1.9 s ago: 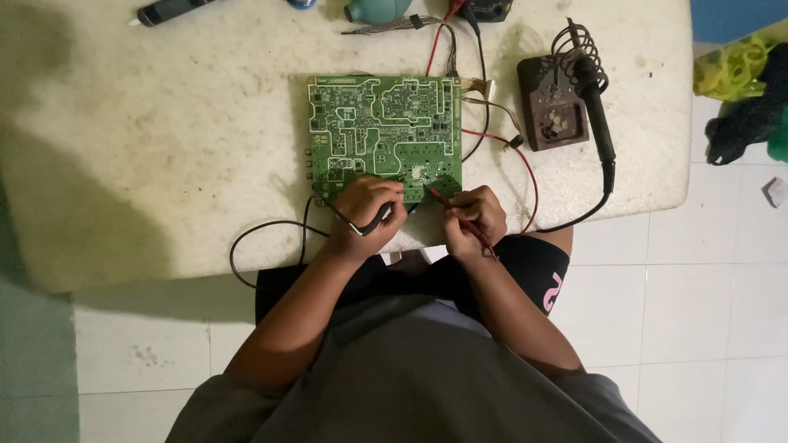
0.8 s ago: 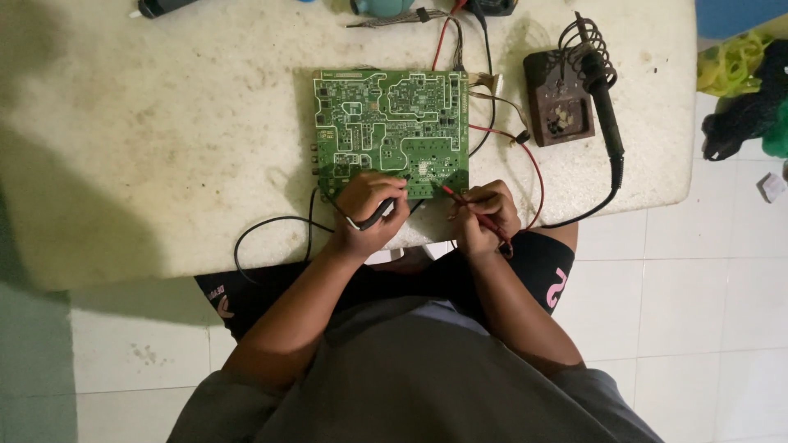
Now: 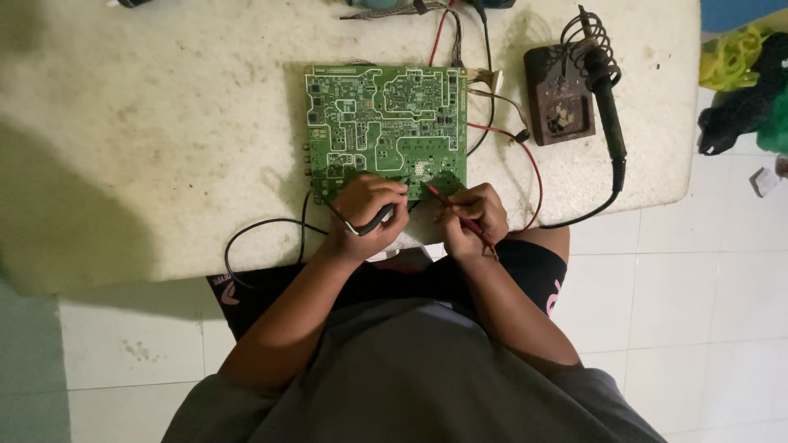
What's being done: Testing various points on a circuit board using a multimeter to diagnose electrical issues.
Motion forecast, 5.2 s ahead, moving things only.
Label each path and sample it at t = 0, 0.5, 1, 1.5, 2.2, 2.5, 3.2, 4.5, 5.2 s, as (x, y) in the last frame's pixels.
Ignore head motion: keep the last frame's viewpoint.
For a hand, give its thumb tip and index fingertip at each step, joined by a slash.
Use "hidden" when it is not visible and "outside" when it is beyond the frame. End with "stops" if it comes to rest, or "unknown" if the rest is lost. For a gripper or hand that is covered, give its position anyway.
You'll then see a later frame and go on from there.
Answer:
black multimeter probe: (378, 219) (382, 221) (382, 221) (383, 221) (382, 220) (382, 222) (383, 221) (421, 201) (410, 200)
red multimeter probe: (458, 214) (458, 215) (457, 215) (457, 214) (457, 214) (457, 214) (458, 215) (463, 184) (455, 183)
left hand: (403, 192)/(402, 201) (407, 198)/(406, 204) (406, 197)/(406, 204) (407, 197)/(407, 205) (408, 197)/(407, 203) (406, 197)/(406, 204) (408, 197)/(408, 205) (230, 286)/(229, 267) (328, 334)/(333, 290)
right hand: (453, 201)/(457, 216) (451, 202)/(456, 217) (450, 201)/(454, 217) (452, 201)/(456, 217) (453, 202)/(454, 221) (453, 202)/(456, 219) (452, 203)/(457, 219) (424, 190)/(420, 182) (416, 198)/(413, 189)

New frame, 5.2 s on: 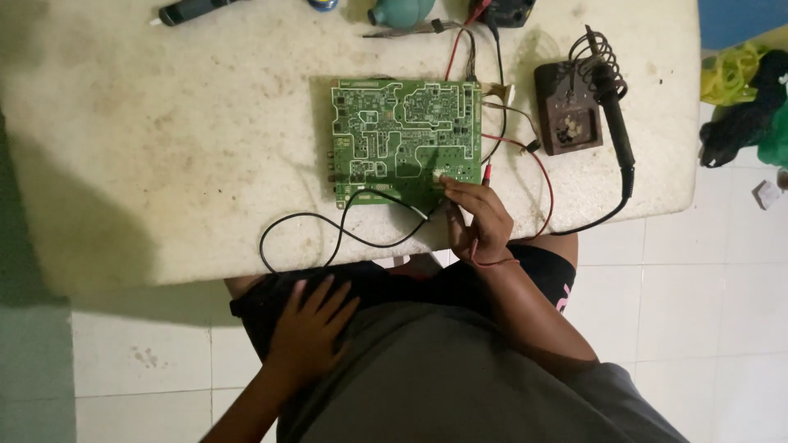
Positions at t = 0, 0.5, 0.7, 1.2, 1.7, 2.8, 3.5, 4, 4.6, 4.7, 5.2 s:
black multimeter probe: (441, 203) (439, 206) (437, 207) (390, 234) (339, 208) (335, 216) stops
red multimeter probe: (484, 187) (481, 187) (480, 187) (446, 200) (459, 187) (450, 191) stops
left hand: (348, 338)/(354, 294) (353, 274)/(317, 242) (359, 309)/(324, 272) (408, 225)/(407, 208) (362, 200)/(354, 194) (361, 203)/(351, 205) (363, 202)/(352, 205) stops
right hand: (447, 201)/(444, 192) (444, 199)/(442, 193) (442, 201)/(439, 196) (412, 221)/(411, 205) (442, 182)/(446, 183) (434, 184)/(445, 191) stops

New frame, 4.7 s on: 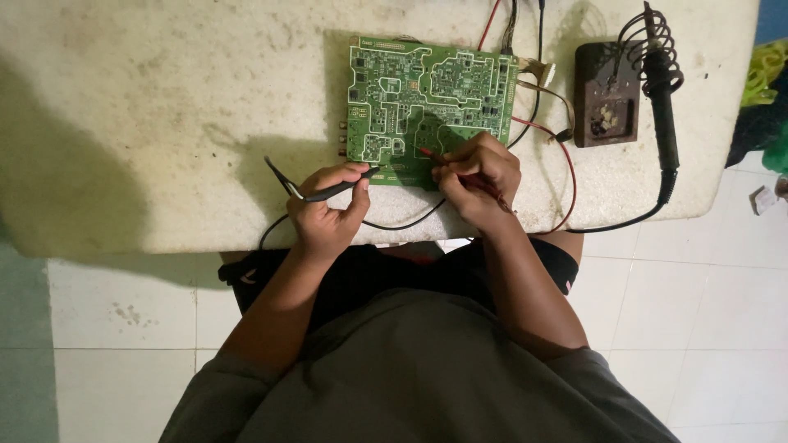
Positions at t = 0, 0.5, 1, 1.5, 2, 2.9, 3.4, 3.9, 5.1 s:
red multimeter probe: (461, 172) (463, 174) (462, 174) (461, 174) (469, 172) (443, 201) stops
left hand: (369, 174)/(360, 175) (369, 174)/(361, 176) (369, 175)/(360, 176) (368, 173)/(361, 176) (368, 174)/(360, 175) (371, 158)/(363, 161) stops
right hand: (442, 164)/(453, 174) (442, 163)/(453, 175) (442, 163)/(453, 174) (442, 163)/(453, 172) (451, 173)/(463, 172) (435, 198)/(440, 209) stops

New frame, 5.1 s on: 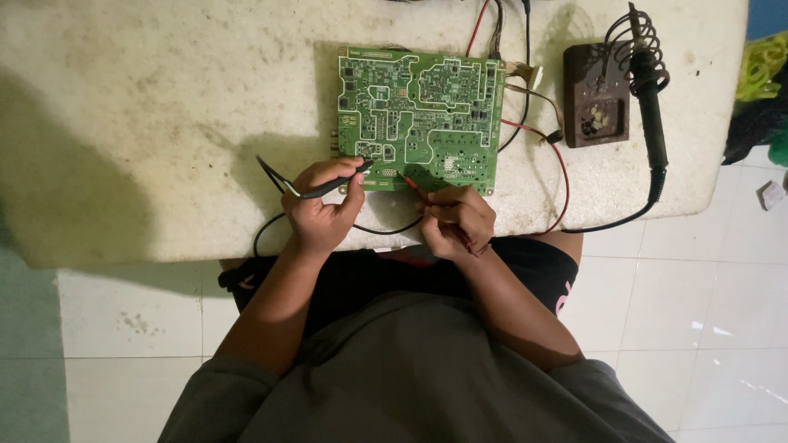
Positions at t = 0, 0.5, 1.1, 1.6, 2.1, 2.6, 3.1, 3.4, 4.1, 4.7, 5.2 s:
black multimeter probe: (334, 182) (332, 182) (333, 183) (332, 184) (326, 182) (220, 116) (228, 116) (229, 113) (229, 112) (258, 122) (394, 73)
red multimeter probe: (433, 206) (433, 204) (433, 205) (433, 206) (441, 197) (533, 162) (527, 159) (527, 158) (529, 159) (501, 73) (502, 94)
left hand: (361, 169)/(355, 172) (361, 169)/(355, 172) (362, 168)/(354, 173) (360, 168)/(354, 172) (354, 166)/(347, 168) (252, 106)/(238, 109) (258, 103)/(243, 103) (259, 103)/(244, 103) (259, 102)/(245, 101) (289, 103)/(274, 105) (426, 70)/(421, 61)
right hand: (426, 203)/(431, 214) (426, 204)/(431, 214) (425, 204)/(429, 214) (424, 204)/(429, 214) (440, 195)/(450, 207) (535, 163)/(547, 167) (528, 164)/(541, 163) (527, 162)/(540, 163) (535, 165)/(538, 156) (496, 65)/(504, 68) (501, 86)/(510, 99)

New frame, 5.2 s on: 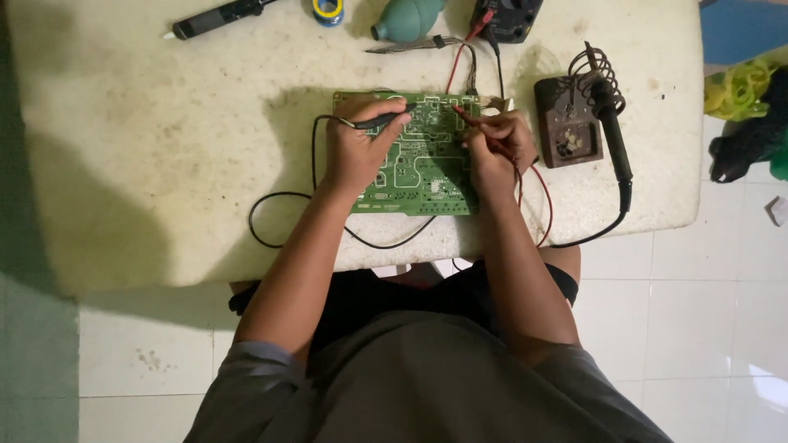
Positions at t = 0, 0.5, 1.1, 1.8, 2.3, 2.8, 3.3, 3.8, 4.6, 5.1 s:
left hand: (409, 114)/(404, 107) (402, 108)/(398, 92) (404, 111)/(400, 102) stops
right hand: (479, 124)/(488, 134) (475, 127)/(485, 134) (473, 134)/(478, 143) (469, 141)/(481, 146) stops

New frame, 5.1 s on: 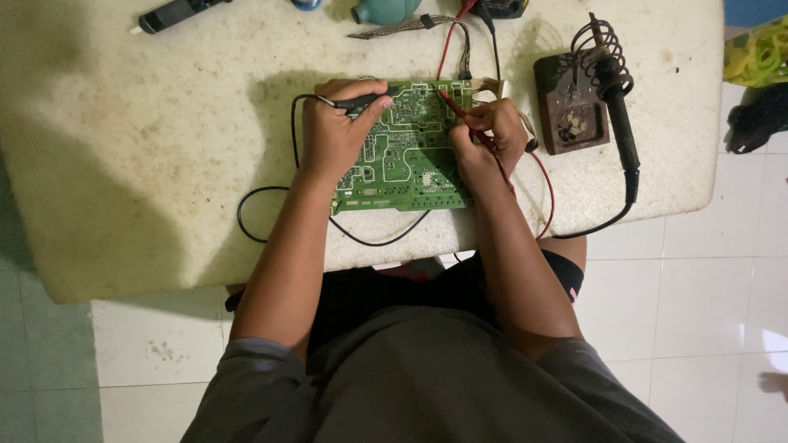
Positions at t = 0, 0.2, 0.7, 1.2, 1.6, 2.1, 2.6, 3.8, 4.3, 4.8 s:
black multimeter probe: (364, 100) (364, 100) (365, 100) (366, 100) (367, 100) (282, 147) (290, 152) (291, 150) (287, 157) (292, 160)
red multimeter probe: (469, 122) (469, 122) (469, 122) (469, 122) (470, 122) (478, 126) (437, 117) (435, 125) stops
left hand: (392, 102)/(384, 86) (391, 102)/(386, 85) (391, 102)/(386, 86) (392, 102)/(387, 86) (392, 102)/(387, 86) (315, 132)/(305, 126) (319, 144)/(303, 143) (317, 139)/(304, 144) (314, 143)/(301, 152) (316, 146)/(304, 155)
right hand: (462, 127)/(474, 130) (464, 127)/(476, 130) (463, 126)/(476, 131) (463, 128)/(475, 131) (465, 128)/(477, 131) (475, 118)/(477, 121) (427, 115)/(440, 118) (427, 122)/(435, 127) stops

